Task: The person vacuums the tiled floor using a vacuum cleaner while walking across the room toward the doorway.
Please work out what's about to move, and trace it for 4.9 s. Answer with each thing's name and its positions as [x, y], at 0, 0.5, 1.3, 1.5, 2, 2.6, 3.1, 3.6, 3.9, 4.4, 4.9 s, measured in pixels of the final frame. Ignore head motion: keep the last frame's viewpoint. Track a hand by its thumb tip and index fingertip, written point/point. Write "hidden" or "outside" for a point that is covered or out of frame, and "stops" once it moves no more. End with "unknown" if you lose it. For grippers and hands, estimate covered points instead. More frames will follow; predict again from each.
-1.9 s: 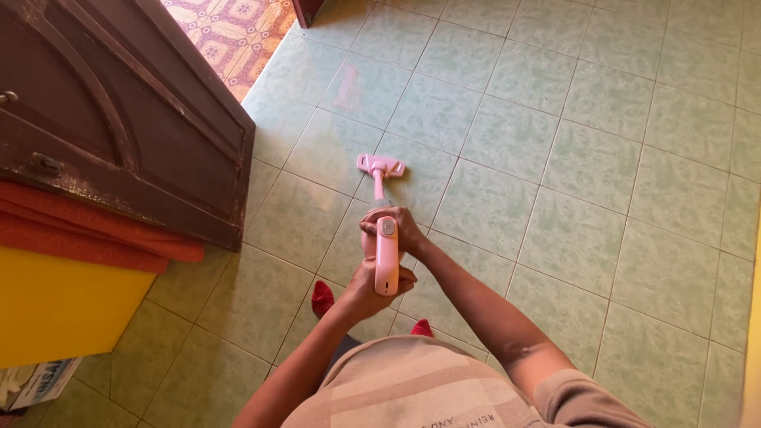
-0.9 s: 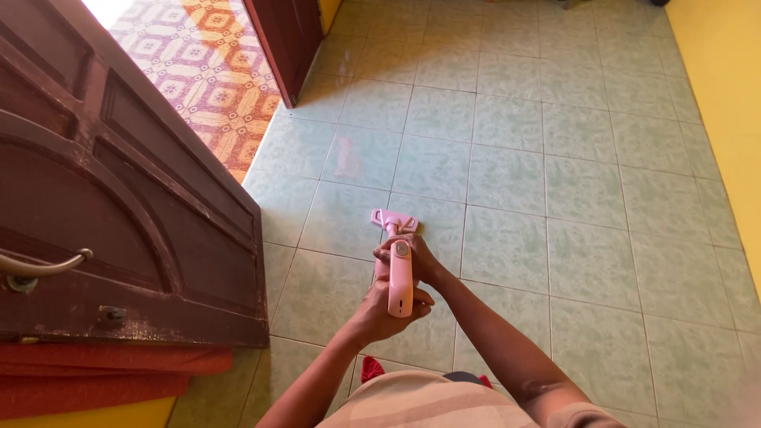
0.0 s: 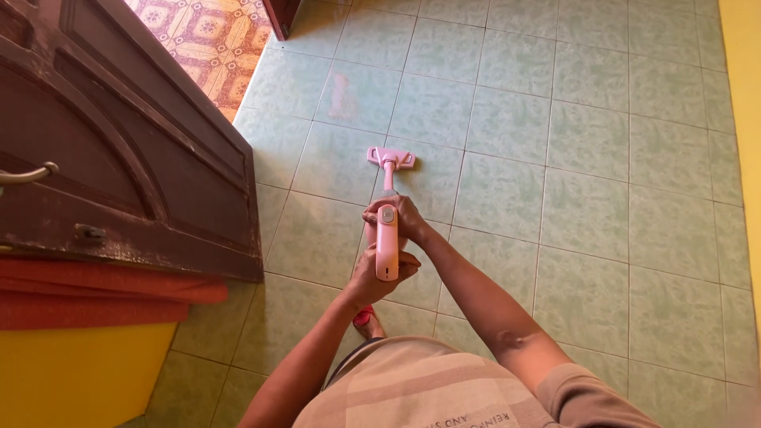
pink stick vacuum cleaner: [388, 210] [471, 299] [523, 400] outside outside outside outside outside outside outside outside
left hand: [414, 270]/[416, 263] [522, 367]/[516, 361] outside outside outside outside outside outside outside outside outside
right hand: [365, 217]/[367, 216] [440, 293]/[437, 290] [488, 393]/[484, 384] outside outside outside outside outside outside outside outside

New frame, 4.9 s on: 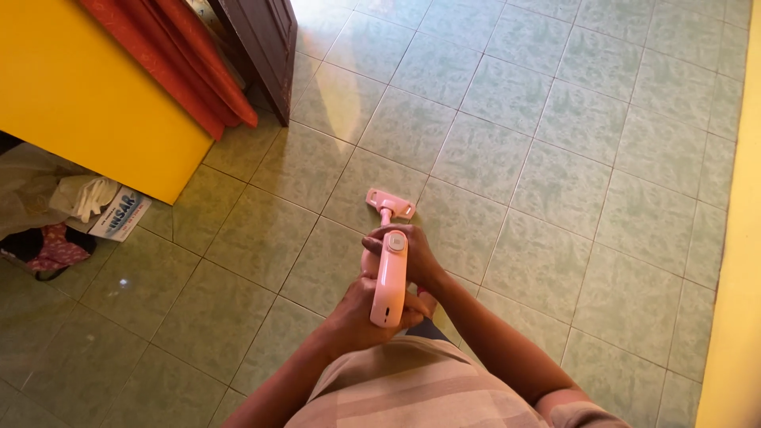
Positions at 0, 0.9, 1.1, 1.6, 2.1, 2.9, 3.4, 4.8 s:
pink stick vacuum cleaner: [391, 245] [387, 310] [367, 329] [350, 261] [328, 219] [333, 131] [287, 72] outside
left hand: [416, 312]/[419, 304] [427, 380]/[424, 374] [406, 403]/[401, 403] [390, 323]/[388, 317] [365, 268]/[366, 260] [370, 167]/[366, 162] [307, 111]/[306, 108] [247, 15]/[250, 13]
right hand: [368, 241]/[372, 241] [361, 308]/[365, 302] [346, 327]/[347, 319] [333, 265]/[332, 260] [310, 224]/[315, 221] [314, 144]/[318, 144] [277, 86]/[280, 83] [245, 3]/[251, 3]

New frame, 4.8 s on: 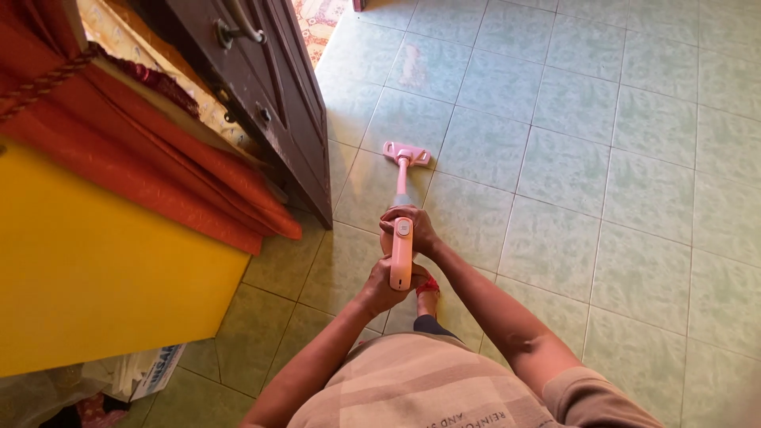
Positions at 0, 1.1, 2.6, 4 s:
pink stick vacuum cleaner: [402, 216] [379, 108] [357, 7] outside
left hand: [421, 279]/[425, 276] [414, 147]/[412, 141] [366, 46]/[368, 37] [470, 31]/[471, 26]
right hand: [380, 225]/[384, 220] [360, 124]/[362, 125] [340, 22]/[346, 28] [438, 4]/[440, 14]

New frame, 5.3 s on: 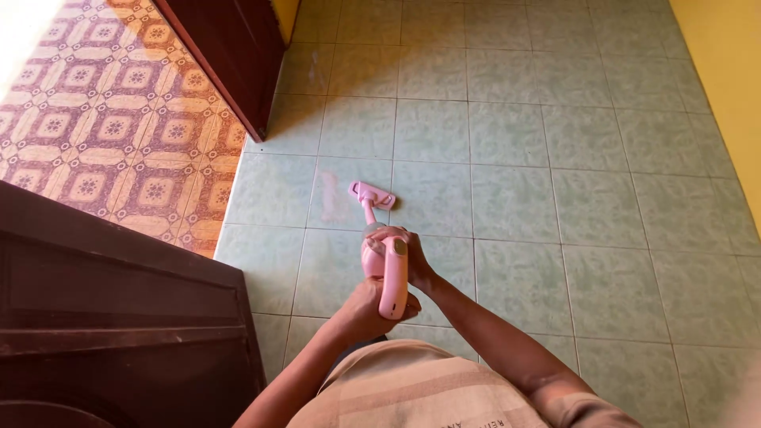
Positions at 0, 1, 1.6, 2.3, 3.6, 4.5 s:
pink stick vacuum cleaner: [385, 244] [336, 161] [323, 132] [316, 129] [289, 146] [262, 124]
left hand: [407, 310]/[401, 307] [378, 195]/[376, 190] [368, 156]/[366, 150] [366, 136]/[364, 132] [341, 137]/[340, 136] [312, 107]/[306, 106]
right hand: [372, 245]/[373, 244] [320, 175]/[323, 174] [312, 147]/[315, 147] [305, 148]/[307, 149] [285, 167]/[285, 168] [259, 144]/[262, 147]

